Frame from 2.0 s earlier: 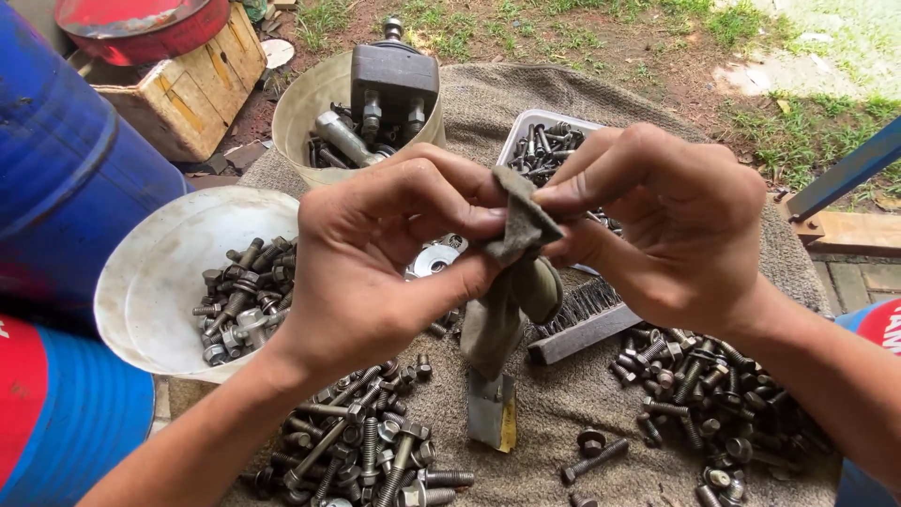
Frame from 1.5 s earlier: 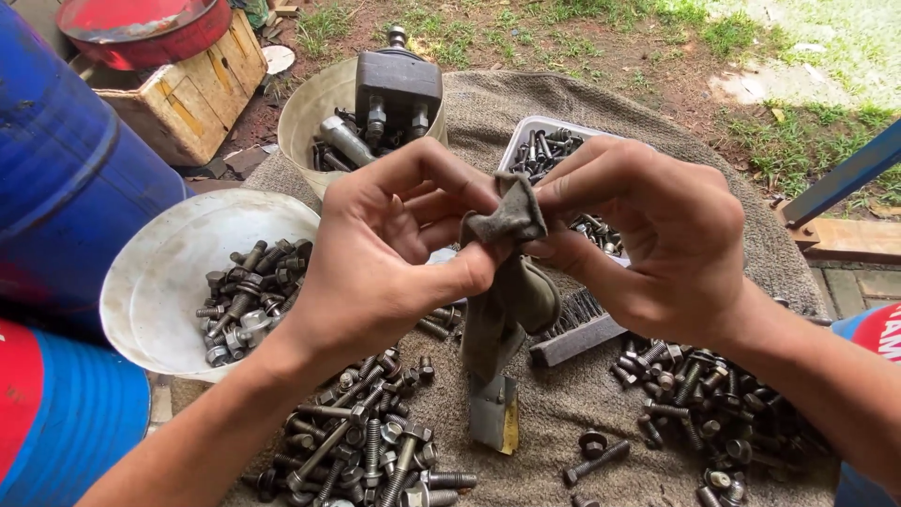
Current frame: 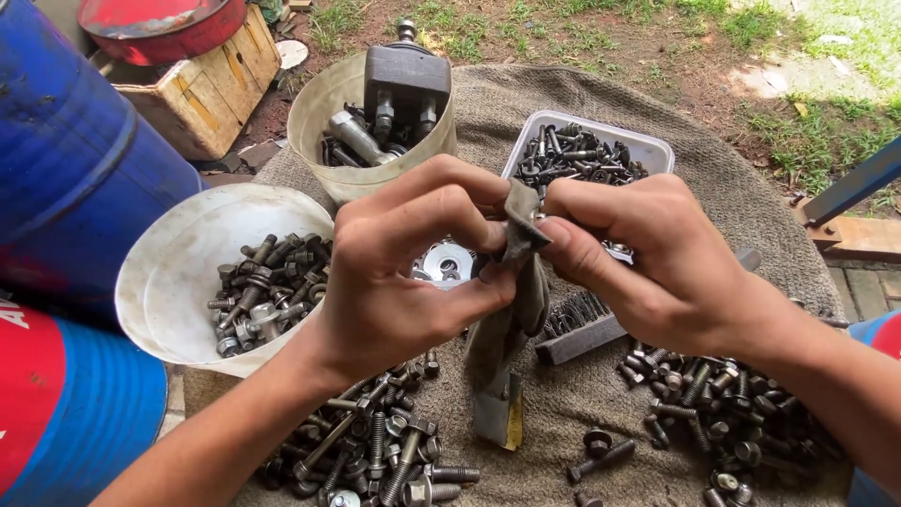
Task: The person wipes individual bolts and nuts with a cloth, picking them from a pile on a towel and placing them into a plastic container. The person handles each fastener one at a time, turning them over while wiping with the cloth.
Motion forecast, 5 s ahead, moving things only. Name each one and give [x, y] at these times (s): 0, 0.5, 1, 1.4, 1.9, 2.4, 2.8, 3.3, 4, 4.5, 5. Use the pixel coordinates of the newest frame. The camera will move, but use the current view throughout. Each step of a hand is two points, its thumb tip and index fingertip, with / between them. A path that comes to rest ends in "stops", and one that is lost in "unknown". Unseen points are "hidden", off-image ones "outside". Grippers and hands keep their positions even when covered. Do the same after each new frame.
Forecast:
dirty grey-green cloth: [512, 282] [526, 284] [512, 234] [498, 219] [519, 236] [515, 238] [534, 253] [525, 264] [529, 273] [535, 261] [522, 275]
silver flange bolt: hidden [550, 236] [559, 174] [553, 179] [574, 176] [566, 182] hidden hidden hidden [585, 194] [567, 221]
left hand: [529, 259]/[492, 253] [522, 259]/[485, 237] [471, 171]/[466, 163] [468, 177]/[456, 143] [517, 227]/[514, 173] [505, 210]/[521, 172] [512, 221]/[510, 202] [512, 234]/[500, 203] [510, 232]/[510, 208] [506, 222]/[516, 189] [486, 227]/[502, 215]
right hand: [538, 238]/[574, 277] [542, 275]/[545, 194] [587, 191]/[588, 135] [559, 196]/[542, 141] [571, 180]/[576, 142] [549, 194]/[570, 160] [568, 198]/[557, 181] [556, 216]/[553, 195] [576, 235]/[553, 216] [570, 220]/[556, 197] [554, 233]/[545, 207]

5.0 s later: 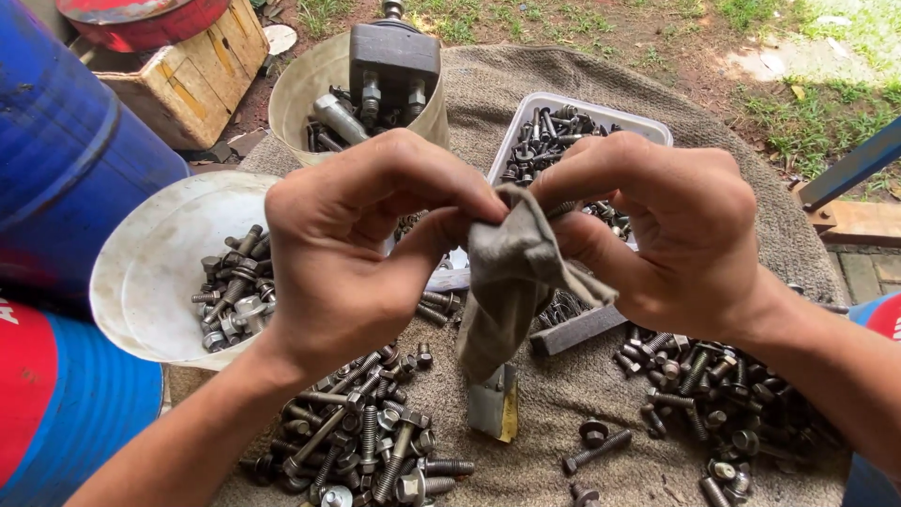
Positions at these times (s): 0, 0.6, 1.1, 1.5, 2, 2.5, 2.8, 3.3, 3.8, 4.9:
dirty grey-green cloth: [512, 268] [483, 208] [470, 212] [505, 237] [529, 260] [539, 260] [534, 260] [512, 244] [506, 241] [491, 229]
silver flange bolt: [559, 210] [586, 197] [582, 205] [591, 181] [574, 178] [578, 182] [580, 184] hidden hidden [150, 296]
left hand: [474, 217]/[489, 205] [430, 146]/[407, 119] [432, 155]/[406, 119] [449, 200]/[461, 187] [506, 230]/[502, 188] [513, 231]/[500, 196] [507, 228]/[505, 181] [502, 205]/[503, 161] [503, 204]/[497, 178] [478, 200]/[464, 196]
right hand: [545, 223]/[536, 195] [612, 191]/[581, 171] [613, 201]/[600, 166] [618, 183]/[600, 147] [576, 191]/[572, 153] [575, 211]/[557, 190] [581, 188]/[565, 169] [553, 201]/[578, 144] [539, 202]/[570, 145] [449, 352]/[441, 351]

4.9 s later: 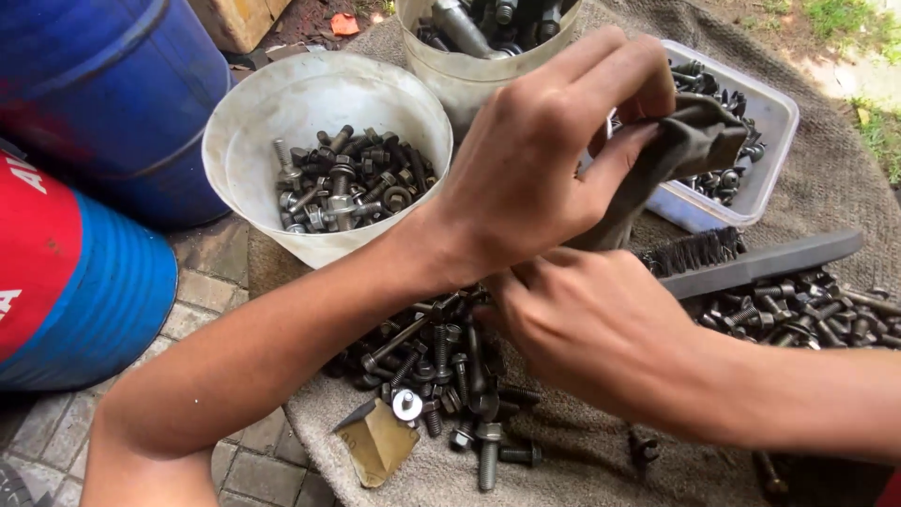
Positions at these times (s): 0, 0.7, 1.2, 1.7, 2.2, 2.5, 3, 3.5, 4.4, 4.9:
dirty grey-green cloth: [659, 158] [664, 156] [675, 163] [673, 163] [677, 158] [658, 169] [647, 171] [616, 155] [730, 154] [722, 161]
short dark flange bolt: hidden [556, 326] [566, 353] [564, 335] [566, 342] hidden hidden hidden [677, 336] [677, 336]
left hand: [643, 125]/[650, 113] [642, 120]/[643, 115] [656, 123]/[659, 127] [654, 124]/[662, 122] [651, 126]/[662, 123] [656, 125]/[653, 126] [652, 126]/[655, 117] [582, 38]/[571, 101] [680, 116]/[714, 82] [651, 103]/[681, 89]
right hand: [533, 288]/[523, 286] [558, 341]/[572, 323] [584, 353]/[552, 324] [588, 347]/[578, 303] [608, 329]/[560, 301] [639, 331]/[596, 325] [573, 341]/[612, 332] [534, 365]/[536, 336] [726, 160]/[765, 107] [693, 184]/[716, 179]

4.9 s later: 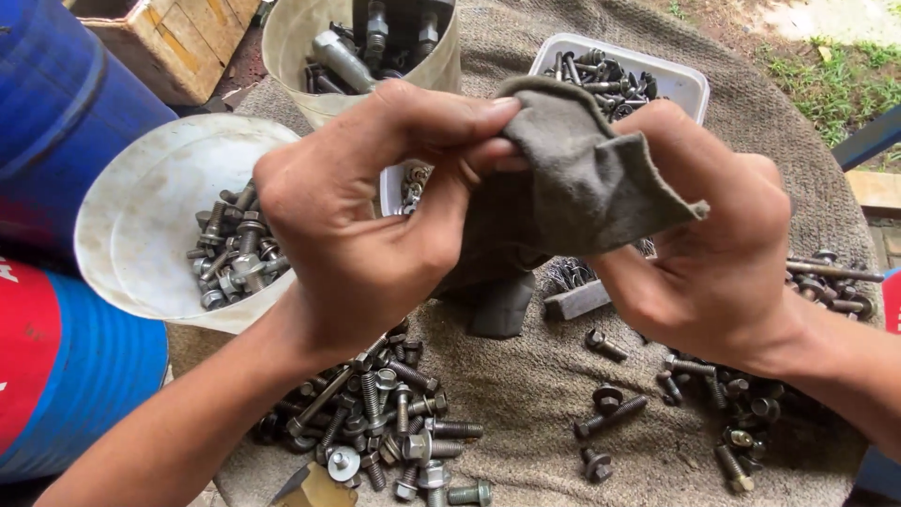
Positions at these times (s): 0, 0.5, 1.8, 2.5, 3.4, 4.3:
dirty grey-green cloth: [563, 183] [563, 173] [579, 174] [565, 182] [502, 172] [536, 222]
long dark flange bolt: hidden hidden [665, 154] [666, 152] [730, 94] hidden
left hand: [482, 133]/[497, 118] [522, 136]/[483, 119] [541, 144]/[528, 115] [535, 145]/[538, 102] [477, 78]/[468, 41] [535, 183]/[544, 143]
right hand: [572, 197]/[593, 189] [614, 170]/[594, 144] [587, 148]/[624, 143] [591, 172]/[624, 129] [742, 89]/[676, 130] [602, 155]/[581, 139]

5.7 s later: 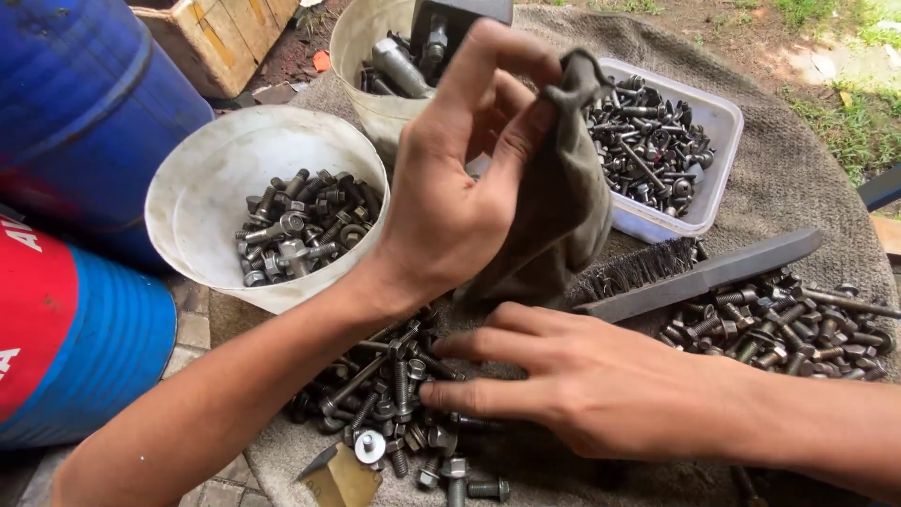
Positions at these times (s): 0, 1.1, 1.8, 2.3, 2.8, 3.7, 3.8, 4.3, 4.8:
dirty grey-green cloth: [556, 197] [602, 201] [593, 180] [596, 199] [586, 224] [608, 228] [600, 226] [591, 252] [579, 245]
thick hex-head bolt: [438, 366] [479, 362] [520, 346] hidden hidden [644, 184] [638, 184] [640, 200] [646, 191]
left hand: [553, 106]/[552, 82] [590, 143]/[596, 119] [578, 120]/[579, 104] [624, 185]/[632, 110] [617, 174]/[614, 141] [607, 202]/[615, 148] [597, 205]/[594, 156] [603, 209]/[603, 182] [607, 211]/[593, 174]
right hand: [513, 392]/[430, 388] [510, 381]/[506, 379] [569, 335]/[539, 314] [639, 149]/[666, 140] [644, 166]/[675, 149] [677, 191]/[681, 162] [676, 188]/[686, 163] [666, 189]/[648, 171] [651, 175]/[645, 165]

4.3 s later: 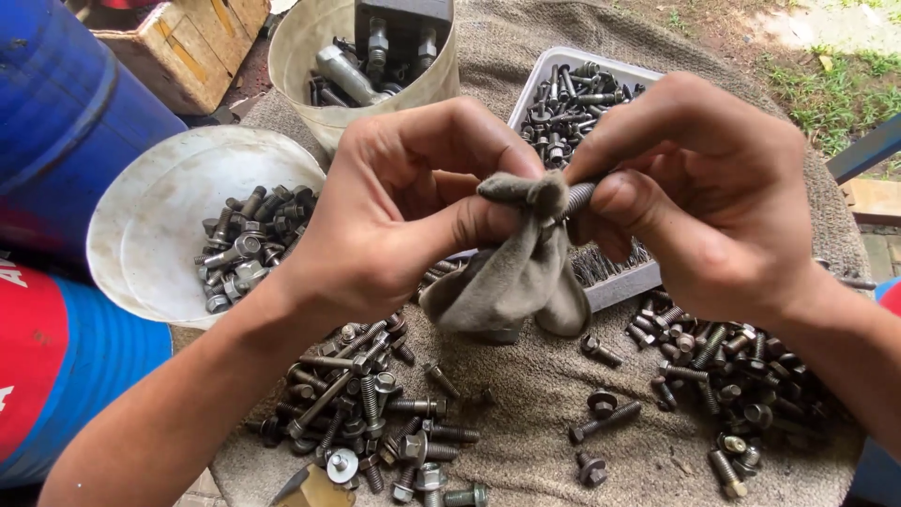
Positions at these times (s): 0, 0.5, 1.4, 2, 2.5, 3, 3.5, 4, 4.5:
dirty grey-green cloth: [518, 261] [509, 253] [549, 226] [538, 253] [502, 232] [500, 256] [507, 243] [483, 222] [543, 185]
thick hex-head bolt: [579, 197] [584, 187] [594, 170] [580, 176] [567, 181] [567, 215] [566, 251] [565, 286] hidden
left hand: [523, 216]/[527, 186] [536, 215]/[514, 179] [542, 221]/[557, 199] [540, 228]/[544, 214] [490, 148]/[511, 136] [508, 186]/[513, 174] [511, 187]/[514, 177] [510, 132]/[494, 111] [572, 218]/[549, 126]
right hand: [595, 186]/[580, 168] [582, 172]/[579, 161] [594, 165]/[588, 157] [608, 176]/[593, 228] [592, 174]/[568, 162] [553, 505]/[599, 457] [471, 412]/[476, 385] [573, 297]/[547, 251] [603, 153]/[599, 137]

